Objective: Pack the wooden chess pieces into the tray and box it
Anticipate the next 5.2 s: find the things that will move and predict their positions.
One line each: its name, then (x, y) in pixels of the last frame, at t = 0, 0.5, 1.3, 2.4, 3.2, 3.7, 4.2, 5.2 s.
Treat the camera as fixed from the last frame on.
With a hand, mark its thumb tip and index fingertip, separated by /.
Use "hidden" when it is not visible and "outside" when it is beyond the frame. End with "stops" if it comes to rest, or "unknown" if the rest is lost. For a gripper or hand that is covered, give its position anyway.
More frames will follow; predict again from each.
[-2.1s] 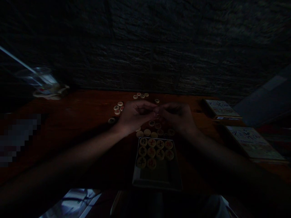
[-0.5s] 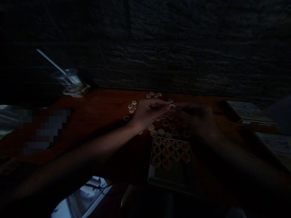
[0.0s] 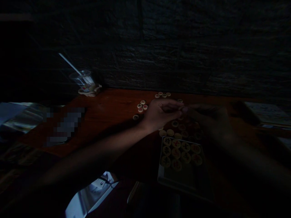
left hand: (185, 113)/(184, 107) (188, 119)/(185, 111) (185, 106)/(183, 103) (184, 105)/(183, 108) (188, 110)/(186, 115) (185, 110)/(185, 112) stops
right hand: (182, 110)/(182, 109) (180, 111)/(182, 113) (181, 113)/(180, 107) (183, 115)/(179, 105) (181, 116)/(177, 106) stops

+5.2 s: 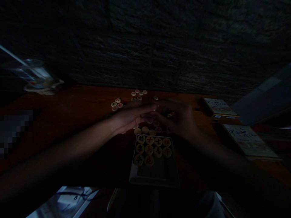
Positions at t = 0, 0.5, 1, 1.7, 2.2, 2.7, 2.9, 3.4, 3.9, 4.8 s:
left hand: (157, 106)/(158, 107) (157, 106)/(159, 108) (159, 110)/(157, 102) (159, 111)/(161, 102) (157, 108)/(159, 101) (159, 113)/(161, 104) (158, 108)/(159, 100) (159, 114)/(160, 107) (156, 112)/(157, 102) (153, 104)/(158, 99)
right hand: (153, 114)/(150, 103) (154, 113)/(149, 102) (152, 107)/(153, 101) (154, 107)/(155, 106) (155, 108)/(155, 104) (153, 107)/(155, 109) (154, 104)/(154, 107) (152, 108)/(154, 111) (153, 109)/(151, 106) (156, 109)/(152, 101)

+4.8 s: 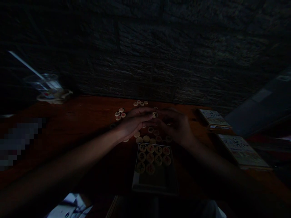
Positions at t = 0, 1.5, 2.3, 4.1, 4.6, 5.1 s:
round wooden chess piece: (155, 115) (159, 117) (160, 175) (159, 171) stops
round wooden chess piece: hidden hidden hidden (149, 124) (149, 123) (153, 118)
left hand: (154, 115)/(158, 111) (151, 111)/(154, 116) (157, 120)/(159, 124) unknown
right hand: (157, 120)/(154, 113) (160, 123)/(158, 117) (173, 180)/(152, 179) (169, 117)/(165, 116) (162, 122)/(156, 119) (162, 120)/(157, 119)

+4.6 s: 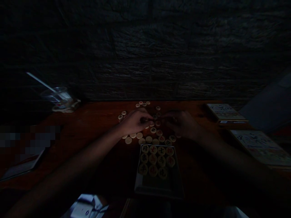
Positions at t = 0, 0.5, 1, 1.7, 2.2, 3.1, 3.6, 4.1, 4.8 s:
round wooden chess piece: (152, 124) (154, 118) (158, 117) (161, 116) (161, 117) (159, 119) stops
left hand: (153, 122)/(154, 121) (156, 119)/(154, 118) (160, 121)/(160, 115) (162, 121)/(163, 116) (160, 123)/(164, 116) (160, 123)/(163, 117) (160, 121)/(162, 116) (160, 120)/(162, 117) (162, 124)/(163, 117)
right hand: (164, 121)/(158, 119) (164, 120)/(159, 119) (158, 118)/(157, 117) (157, 119)/(157, 117) (157, 120)/(157, 119) (158, 119)/(157, 120) (159, 121)/(159, 116) (157, 120)/(158, 119) (156, 123)/(160, 119)

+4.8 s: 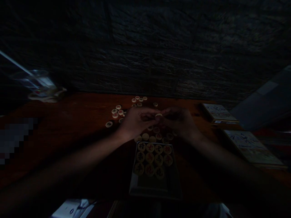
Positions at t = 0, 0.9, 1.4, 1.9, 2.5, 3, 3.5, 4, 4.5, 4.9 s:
left hand: (161, 122)/(163, 114) (160, 118)/(162, 111) (159, 113)/(157, 110) (160, 114)/(160, 112) (162, 115)/(162, 122) stops
right hand: (156, 120)/(158, 116) (158, 114)/(158, 115) (159, 114)/(159, 114) (156, 122)/(154, 112) stops

